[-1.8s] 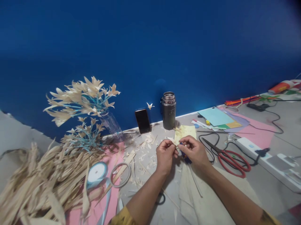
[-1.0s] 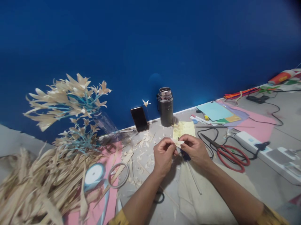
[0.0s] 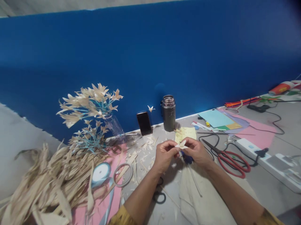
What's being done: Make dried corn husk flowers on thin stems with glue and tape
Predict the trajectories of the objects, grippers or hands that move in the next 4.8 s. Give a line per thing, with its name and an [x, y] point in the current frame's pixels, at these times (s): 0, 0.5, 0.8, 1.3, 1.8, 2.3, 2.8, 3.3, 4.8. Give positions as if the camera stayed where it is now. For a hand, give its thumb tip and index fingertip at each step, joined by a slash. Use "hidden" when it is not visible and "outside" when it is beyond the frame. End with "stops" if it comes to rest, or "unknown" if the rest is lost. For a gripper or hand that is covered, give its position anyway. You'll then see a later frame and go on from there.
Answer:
small corn husk flower: [181, 146] [181, 147] [179, 145] [180, 147] [179, 147] [179, 146] [177, 146] [180, 149] [137, 156]
left hand: [181, 148]/[179, 149] [179, 146]/[178, 149] [176, 146]/[175, 148] [179, 147]/[177, 149] [179, 145]/[176, 148] [179, 147]/[178, 145] [177, 147]/[177, 147] [178, 149]/[177, 150] [141, 158]/[138, 161]
right hand: [179, 147]/[183, 148] [180, 147]/[181, 147] [179, 148]/[181, 148] [179, 149]/[180, 148] [180, 147]/[181, 147] [183, 144]/[182, 147] [180, 146]/[179, 147] [181, 142]/[181, 146] [172, 144]/[176, 148]

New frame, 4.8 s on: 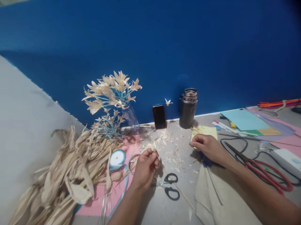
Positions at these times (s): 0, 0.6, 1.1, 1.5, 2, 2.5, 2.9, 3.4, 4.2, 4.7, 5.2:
small corn husk flower: [153, 149] [153, 150] [85, 155] [88, 160] [125, 154] [137, 156] [159, 156] [165, 158] [168, 155] [177, 148] [186, 137]
left hand: [158, 152]/[154, 154] [158, 154]/[154, 156] [92, 161]/[90, 164] [99, 167]/[97, 172] [129, 162]/[127, 164] [142, 164]/[140, 166] [163, 161]/[160, 164] [171, 164]/[165, 164] [175, 160]/[167, 161] [182, 151]/[174, 153] [190, 138]/[185, 140]
right hand: [191, 143]/[195, 147] [174, 159]/[170, 159] [181, 156]/[176, 157] [168, 140]/[165, 142] [166, 138]/[167, 140] [166, 139]/[166, 140] [172, 158]/[171, 157] [177, 163]/[171, 164] [181, 155]/[184, 162] [195, 156]/[194, 161] [220, 166]/[208, 153]

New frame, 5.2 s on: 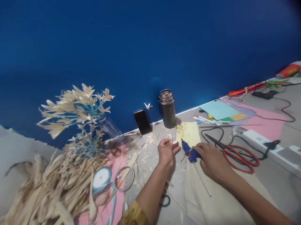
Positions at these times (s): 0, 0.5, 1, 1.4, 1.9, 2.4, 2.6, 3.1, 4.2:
blue hot glue gun: [191, 153] [197, 148] [200, 148] [196, 150] [197, 150] [196, 151] [197, 150] [196, 151] [197, 148]
right hand: [204, 159]/[193, 149] [199, 152]/[196, 149] [198, 152]/[195, 150] [194, 154]/[195, 154] [195, 154]/[197, 155] [195, 155]/[197, 157] [195, 154]/[197, 156] [195, 154]/[198, 157] [202, 151]/[197, 148]

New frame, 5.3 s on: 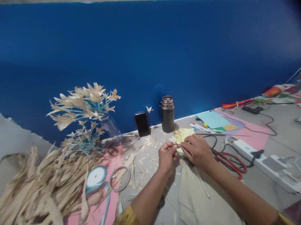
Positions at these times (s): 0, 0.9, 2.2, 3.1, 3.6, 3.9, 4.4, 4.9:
small corn husk flower: [177, 144] [181, 146] [179, 146] [180, 148] [180, 148] [179, 145] [170, 151] [163, 170]
left hand: [179, 144]/[173, 147] [182, 146]/[181, 150] [181, 145]/[177, 148] [180, 147]/[179, 150] [180, 148]/[180, 150] [177, 146]/[178, 148] [171, 155]/[170, 157] [163, 172]/[161, 173]

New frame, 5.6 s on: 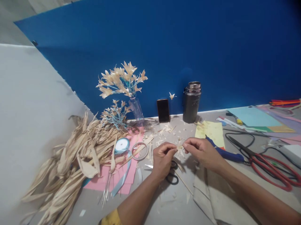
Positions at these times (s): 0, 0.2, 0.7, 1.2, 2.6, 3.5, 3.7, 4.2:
small corn husk flower: [180, 148] [178, 147] [176, 146] [172, 143] [171, 143] [183, 155] [182, 155] [188, 166]
left hand: [176, 148]/[178, 150] [178, 149]/[177, 150] [181, 148]/[176, 151] [175, 144]/[168, 148] [174, 143]/[169, 146] [185, 155]/[182, 158] [186, 155]/[182, 158] [192, 165]/[188, 170]
right hand: [183, 144]/[186, 153] [182, 143]/[186, 153] [187, 143]/[188, 154] [185, 156]/[187, 164] [186, 152]/[183, 156] [182, 146]/[189, 157] [183, 143]/[187, 154] [186, 157]/[188, 161]

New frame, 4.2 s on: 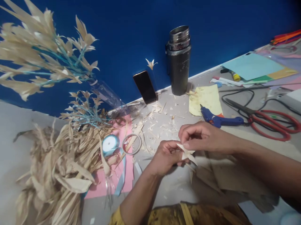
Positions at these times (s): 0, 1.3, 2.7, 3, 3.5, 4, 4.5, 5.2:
small corn husk flower: [187, 154] [176, 138] [179, 132] [176, 135] [174, 136] [167, 136] [164, 137] [164, 147]
left hand: [192, 153]/[188, 155] [180, 139]/[176, 140] [181, 140]/[174, 128] [178, 139]/[179, 140] [177, 138]/[176, 144] [171, 139]/[166, 142] [172, 139]/[169, 141] [160, 146]/[163, 146]
right hand: [183, 145]/[186, 149] [178, 142]/[180, 139] [183, 130]/[190, 140] [180, 136]/[185, 144] [180, 138]/[185, 146] [179, 141]/[183, 146] [177, 150]/[177, 155] [179, 139]/[179, 142]

